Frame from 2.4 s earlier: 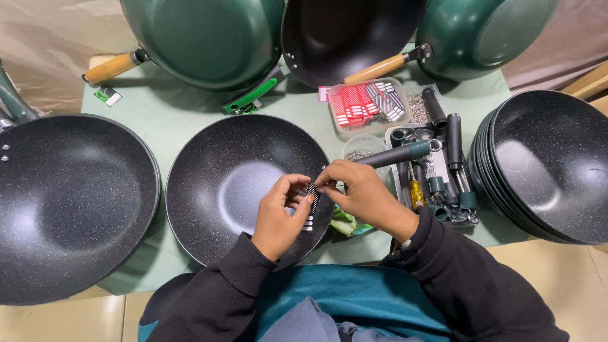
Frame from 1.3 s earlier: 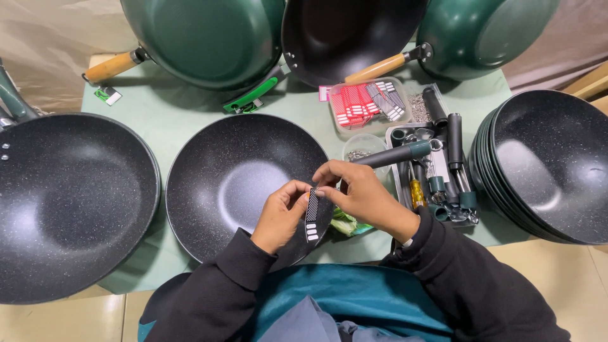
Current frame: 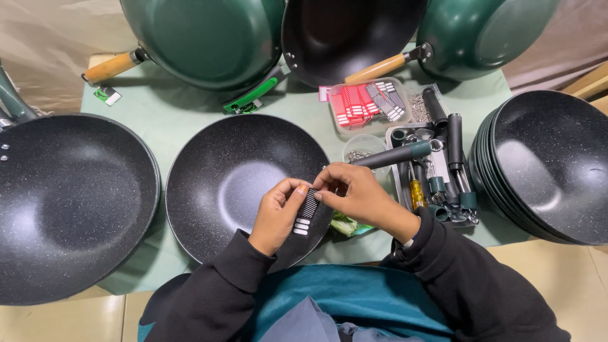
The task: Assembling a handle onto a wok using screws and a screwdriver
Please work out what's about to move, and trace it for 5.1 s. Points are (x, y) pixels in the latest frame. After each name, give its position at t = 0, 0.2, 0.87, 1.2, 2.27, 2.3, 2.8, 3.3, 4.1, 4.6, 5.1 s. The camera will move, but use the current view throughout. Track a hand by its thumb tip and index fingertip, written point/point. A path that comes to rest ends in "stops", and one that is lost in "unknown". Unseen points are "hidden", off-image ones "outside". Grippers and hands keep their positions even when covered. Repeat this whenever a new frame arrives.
black-and-white striped tag with ball chain: (305, 212) (306, 212) (300, 203) (316, 196) (315, 197) (314, 197) hidden hidden (313, 208) (316, 200) (319, 203)
left hand: (306, 186)/(313, 188) (310, 190)/(310, 188) (304, 187)/(299, 180) (312, 196)/(308, 191) (303, 187)/(298, 184) (304, 188)/(299, 185) (313, 191)/(305, 189) (311, 190)/(313, 193) (303, 183)/(305, 184) (301, 183)/(302, 183) (309, 190)/(309, 188)
right hand: (317, 194)/(316, 189) (317, 193)/(315, 187) (333, 184)/(331, 180) (332, 182)/(330, 179) (318, 199)/(316, 198) (317, 199)/(315, 197) (312, 196)/(311, 195) (315, 195)/(314, 195) (316, 197)/(315, 191) (317, 197)/(312, 189) (315, 190)/(309, 186)

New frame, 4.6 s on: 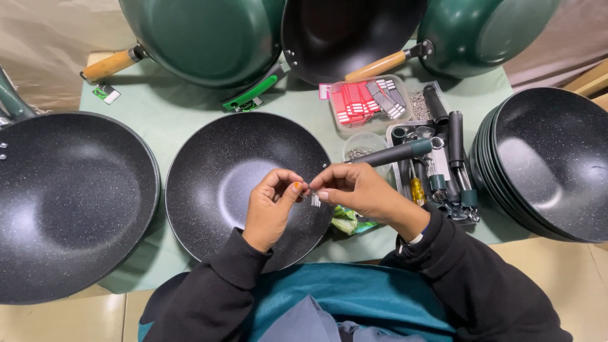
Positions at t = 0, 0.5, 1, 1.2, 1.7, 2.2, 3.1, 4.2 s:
black-and-white striped tag with ball chain: (315, 199) (319, 202) (317, 204) (315, 206) (311, 212) (312, 207) (314, 200) (333, 211)
left hand: (301, 182)/(301, 182) (308, 189)/(309, 187) (311, 192)/(313, 191) (312, 191)/(313, 190) (310, 192)/(311, 191) (308, 188)/(309, 185) (302, 183)/(303, 183) (301, 183)/(301, 184)
right hand: (316, 196)/(312, 187) (315, 189)/(309, 185) (319, 188)/(313, 181) (319, 189)/(311, 181) (319, 192)/(306, 181) (317, 184)/(312, 182) (319, 186)/(317, 175) (311, 189)/(310, 183)

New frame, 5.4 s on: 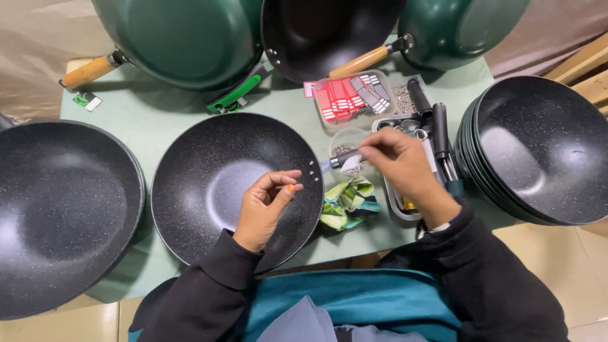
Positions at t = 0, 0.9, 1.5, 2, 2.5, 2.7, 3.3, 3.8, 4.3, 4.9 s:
black-and-white striped tag with ball chain: (351, 164) (437, 154) (437, 158) (429, 160) (424, 163) (424, 162) (423, 163) (428, 160) stops
left hand: (296, 185)/(296, 184) (321, 159)/(320, 155) (400, 136)/(403, 128) (410, 124)/(413, 123) (412, 133)/(412, 133) (413, 135)/(411, 135) (415, 138)/(407, 139) (415, 132)/(408, 135) (418, 124)/(414, 128) (415, 125)/(416, 127)
right hand: (359, 149)/(358, 144) (442, 133)/(445, 129) (434, 140)/(435, 136) (423, 144)/(423, 140) (413, 143)/(413, 142) (413, 143)/(411, 142) (411, 143)/(410, 143) (420, 146)/(420, 142) (427, 134)/(429, 131) (427, 135)/(426, 128)

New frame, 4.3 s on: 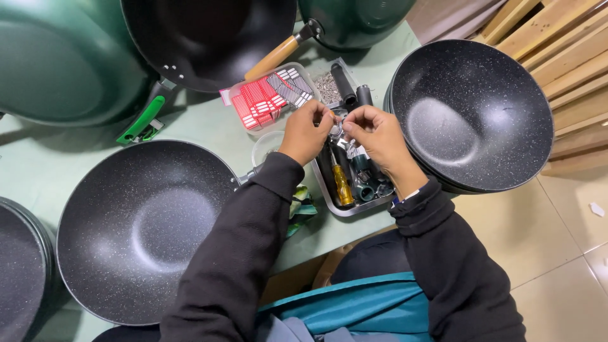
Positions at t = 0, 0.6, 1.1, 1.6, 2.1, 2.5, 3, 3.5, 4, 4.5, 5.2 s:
black-and-white striped tag with ball chain: (356, 150) (354, 149) (356, 148) (357, 148) (356, 147) (356, 146) (354, 146) (351, 146) (347, 146) stops
left hand: (332, 115)/(330, 120) (334, 115)/(336, 116) (335, 118)/(339, 114) (335, 119)/(339, 110) (338, 119)/(340, 107) (339, 118)/(340, 106) (338, 119)/(338, 104) (338, 118)/(336, 102) stops
right hand: (342, 125)/(344, 120) (342, 125)/(342, 117) (345, 119)/(344, 112) (345, 118)/(349, 106) (347, 117)/(355, 106) (347, 116)/(358, 103) (347, 116)/(358, 102) (348, 117)/(355, 104) (347, 117)/(348, 106) stops

